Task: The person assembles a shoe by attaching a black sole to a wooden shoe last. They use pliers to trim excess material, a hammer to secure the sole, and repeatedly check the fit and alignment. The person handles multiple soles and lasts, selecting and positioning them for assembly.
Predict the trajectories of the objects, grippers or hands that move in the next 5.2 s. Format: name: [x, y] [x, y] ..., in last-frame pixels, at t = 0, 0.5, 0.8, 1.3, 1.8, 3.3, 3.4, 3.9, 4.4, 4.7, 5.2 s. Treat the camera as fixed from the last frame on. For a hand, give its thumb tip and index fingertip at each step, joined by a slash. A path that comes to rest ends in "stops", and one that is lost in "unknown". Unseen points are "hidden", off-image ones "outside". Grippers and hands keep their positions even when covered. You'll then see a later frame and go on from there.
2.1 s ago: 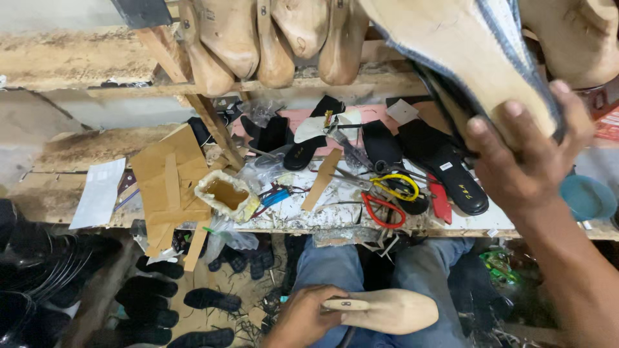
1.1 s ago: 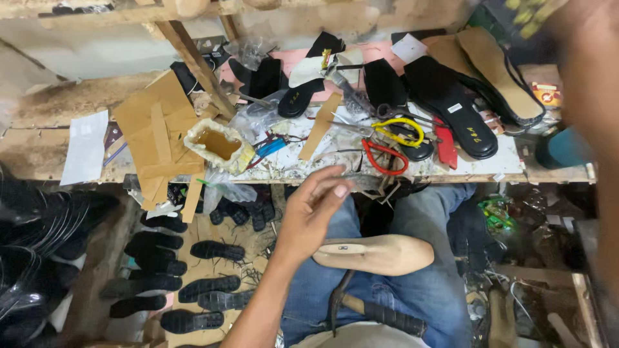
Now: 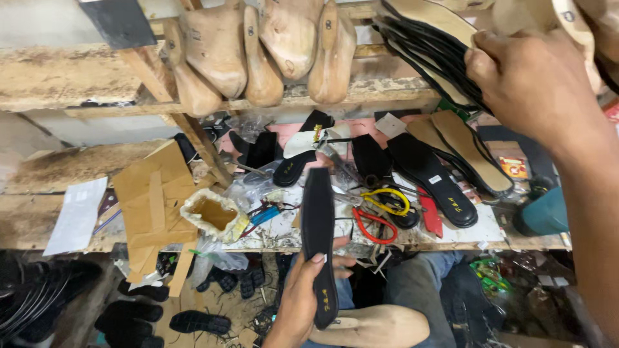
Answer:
wooden shoe last: [372, 327] [372, 327] [372, 327] [372, 327] [372, 327] [385, 323] [382, 323] [399, 334] stops
black and tan insole: [318, 242] [392, 18] [373, 9] outside [431, 33] hidden hidden hidden hidden hidden hidden
black and tan insole: hidden hidden outside outside [545, 48] [296, 250] [311, 256] [332, 255] [369, 109] [418, 40] [419, 43]
stack of black-edged tan insoles: [435, 48] [458, 39] [450, 64] [450, 64] [450, 64] [450, 64] [450, 64] [440, 58] [451, 62] [459, 66] [462, 65]
left hand: [319, 250]/[338, 233] [377, 9]/[411, 3] [362, 11]/[390, 12] [398, 1]/outside [427, 0]/[401, 27] [277, 239]/[316, 240] [287, 239]/[325, 236] [329, 245]/[334, 229] [394, 131]/[405, 121] [442, 53]/[417, 9] [445, 82]/[421, 17]
right hand: [477, 49]/[481, 45] [459, 54]/[468, 55] outside/[482, 18] outside/[479, 10] [602, 97]/outside outside/[390, 316] [413, 339]/[395, 314] [462, 55]/[475, 26] [478, 54]/[481, 36] [475, 47]/[475, 42] [475, 73]/[489, 36]

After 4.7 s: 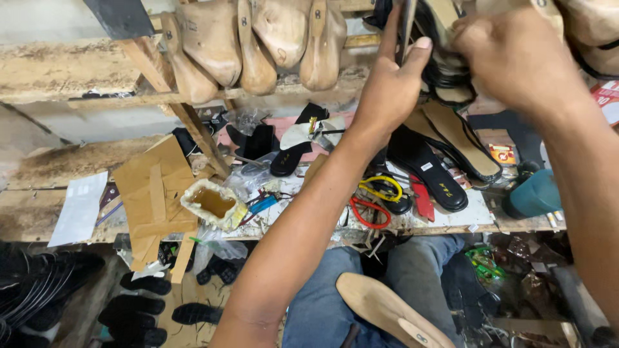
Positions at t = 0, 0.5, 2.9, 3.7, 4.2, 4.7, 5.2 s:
wooden shoe last: [392, 311] [392, 311] [392, 311] [397, 291] [379, 292] [373, 289] [377, 286]
black and tan insole: hidden hidden [539, 121] [337, 240] [375, 284] [371, 280] [373, 279]
stack of black-edged tan insoles: [445, 53] [449, 53] [441, 68] hidden hidden hidden hidden
left hand: [429, 41]/outside [433, 70]/[409, 7] unknown
right hand: [459, 34]/[460, 30] [460, 60]/[473, 24] [541, 206]/[520, 186] [417, 316]/[407, 277] [376, 306]/[388, 258] [368, 300]/[360, 269] [367, 298]/[358, 264]

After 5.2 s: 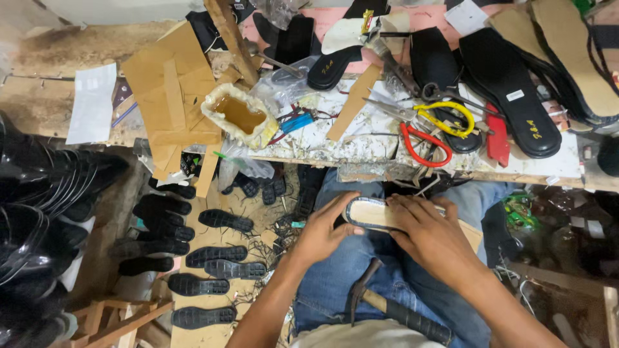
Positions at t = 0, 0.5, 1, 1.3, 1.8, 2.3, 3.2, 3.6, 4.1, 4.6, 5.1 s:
wooden shoe last: [411, 227] [412, 230] [408, 226] [407, 225] [409, 226] [409, 227] [397, 224] [405, 229] [404, 226] [406, 226] [416, 230]
thin dark red strap: [295, 113] [295, 113] [295, 113] [295, 113] [317, 107] [324, 109] [333, 115] stops
left hand: [363, 233]/[356, 192] [369, 210]/[364, 199] [371, 208]/[367, 196] [372, 208]/[369, 196] [372, 208]/[368, 196] [372, 208]/[369, 195] [367, 209]/[363, 198] [367, 213]/[362, 200] [366, 212]/[361, 197] [360, 208]/[358, 196] [379, 215]/[376, 193]
right hand: [395, 236]/[392, 202] [394, 154]/[391, 145] [352, 126]/[347, 119] [343, 122]/[341, 114] [361, 116]/[354, 104] [351, 118]/[350, 110] [423, 216]/[415, 204] [401, 217]/[401, 211] [393, 221]/[388, 205] [382, 240]/[387, 201] [381, 238]/[390, 198]

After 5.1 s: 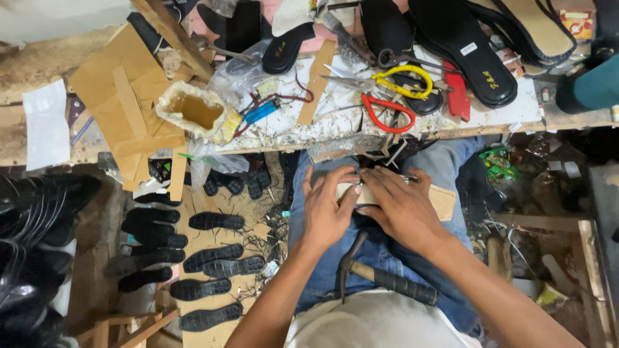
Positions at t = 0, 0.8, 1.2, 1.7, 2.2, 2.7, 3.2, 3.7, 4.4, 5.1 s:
wooden shoe last: [395, 199] [399, 202] [400, 201] [394, 201] [395, 202] [396, 196] [389, 192] [349, 186] [422, 201] [342, 180]
black and tan insole: [395, 195] [399, 196] [400, 196] [394, 196] [395, 197] [396, 191] [390, 188] [344, 183] [424, 198] [291, 124]
hammer with black-wrapped handle: [385, 278] [396, 264] [399, 205] [415, 205] [407, 213] [386, 258] [387, 294] stops
left hand: [358, 190]/[351, 170] [361, 184]/[349, 167] [361, 185]/[353, 172] [362, 185]/[339, 162] [359, 186]/[341, 165] [349, 190]/[368, 168] [407, 226]/[437, 189] [410, 203]/[427, 174] [416, 224]/[435, 198] [317, 173]/[364, 150]
right hand: [364, 213]/[366, 172] [405, 268]/[387, 247] [413, 235]/[425, 198] [403, 224]/[412, 188] [401, 231]/[408, 197] [389, 275]/[386, 245] [429, 244]/[429, 215] [362, 219]/[359, 160] [305, 242]/[292, 185] [416, 242]/[432, 182]

